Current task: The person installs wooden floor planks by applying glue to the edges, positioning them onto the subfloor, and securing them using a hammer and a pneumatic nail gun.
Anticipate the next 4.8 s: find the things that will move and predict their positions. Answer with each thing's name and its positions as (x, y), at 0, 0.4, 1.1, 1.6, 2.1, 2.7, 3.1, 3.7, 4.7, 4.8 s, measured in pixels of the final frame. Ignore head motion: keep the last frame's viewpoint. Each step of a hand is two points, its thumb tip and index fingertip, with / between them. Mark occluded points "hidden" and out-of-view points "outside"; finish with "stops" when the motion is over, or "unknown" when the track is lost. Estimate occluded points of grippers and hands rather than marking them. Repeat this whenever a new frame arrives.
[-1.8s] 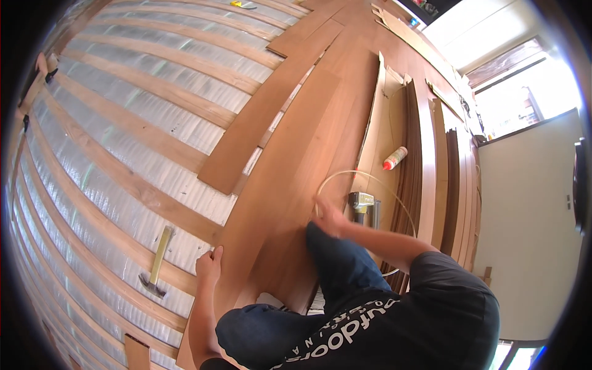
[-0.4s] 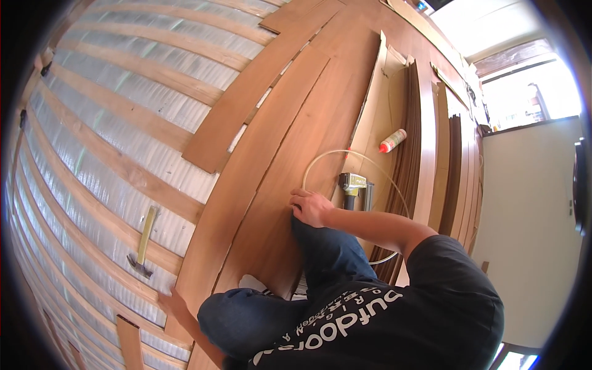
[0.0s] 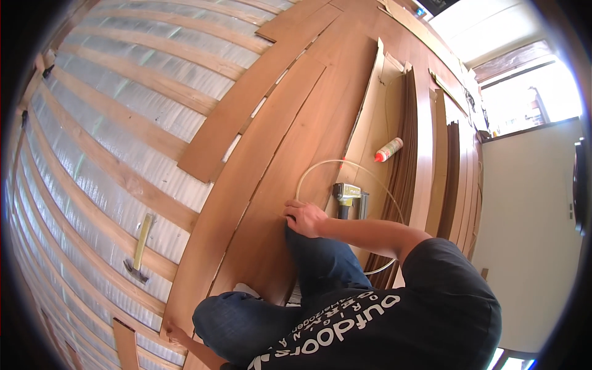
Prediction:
long brown floor plank: (235, 194) (233, 199) (237, 207) (230, 226) (235, 237) (236, 228) (221, 227) stops
long brown floor plank: (242, 100) (242, 100) (242, 100) (242, 100) (197, 110) (217, 95) stops
claw hammer with yellow-green handle: (142, 246) (142, 246) (142, 246) (142, 246) (142, 246) (167, 214) (190, 171) (202, 163) (275, 253) (282, 257)
left hand: (173, 316)/(166, 325) (170, 323)/(166, 330) (174, 329)/(170, 332) (186, 268)/(180, 263) (194, 262)/(184, 257) (200, 263)/(196, 258) (214, 257)/(213, 254) (217, 258)/(217, 257) stops
right hand: (289, 217)/(286, 214) (292, 216)/(289, 213) (290, 215)/(289, 213) (237, 145)/(238, 145) (166, 173)/(162, 160) (176, 215)/(171, 208) (201, 168)/(195, 166) (209, 152)/(201, 152) (263, 260)/(267, 249) (270, 262)/(274, 251)

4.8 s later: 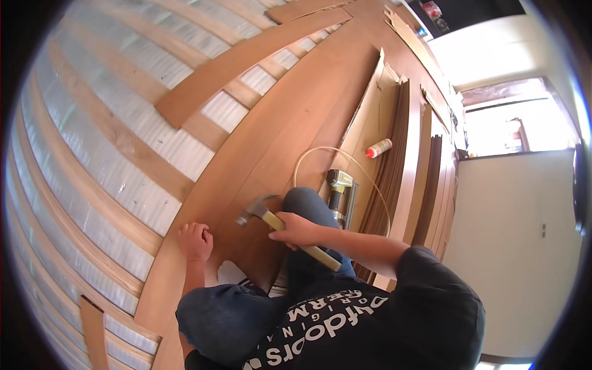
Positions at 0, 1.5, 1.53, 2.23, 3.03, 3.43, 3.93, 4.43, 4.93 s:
claw hammer with yellow-green handle: (285, 228) (169, 355) (170, 353) (159, 338) (108, 291) (102, 251) stops
olive-green pneumatic nail gun: (340, 192) (340, 192) (340, 192) (340, 192) (340, 192) (340, 192) (345, 187) (347, 176) (147, 327)
left hand: (205, 232)/(206, 229) (157, 345)/(162, 343) (157, 345)/(163, 344) (161, 334)/(162, 339) (116, 290)/(111, 292) (151, 277)/(136, 268) (192, 325)/(182, 326) (177, 342)/(173, 337) (130, 288)/(128, 283)
right hand: (270, 233)/(273, 225) (223, 251)/(210, 232) (221, 242)/(209, 222) (214, 240)/(196, 215) (212, 246)/(197, 220) (209, 253)/(199, 232) (330, 184)/(351, 178) (337, 170)/(336, 163) (156, 337)/(155, 321)

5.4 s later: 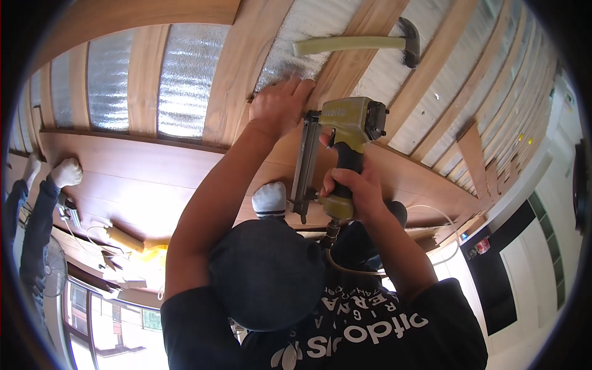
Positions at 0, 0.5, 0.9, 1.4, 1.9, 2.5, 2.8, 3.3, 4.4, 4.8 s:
olive-green pneumatic nail gun: (338, 153) (347, 149) (357, 153) (418, 179) (405, 169) (413, 172) (415, 176) (408, 223) (391, 270) (401, 264)
left hand: (300, 98)/(308, 87) (299, 97)/(308, 86) (294, 97)/(306, 85) (308, 95)/(316, 86) (355, 125)/(362, 120) (351, 124)/(360, 121) (352, 122)/(360, 119) (361, 133)/(364, 128) (358, 216)/(353, 211) (386, 197)/(381, 196)
right hand: (338, 172)/(332, 139) (338, 171)/(332, 149) (352, 174)/(343, 154) (408, 189)/(409, 167) (401, 185)/(395, 163) (409, 186)/(400, 170) (410, 188)/(402, 172) (408, 230)/(411, 216) (388, 257)/(386, 253) (396, 259)/(394, 253)

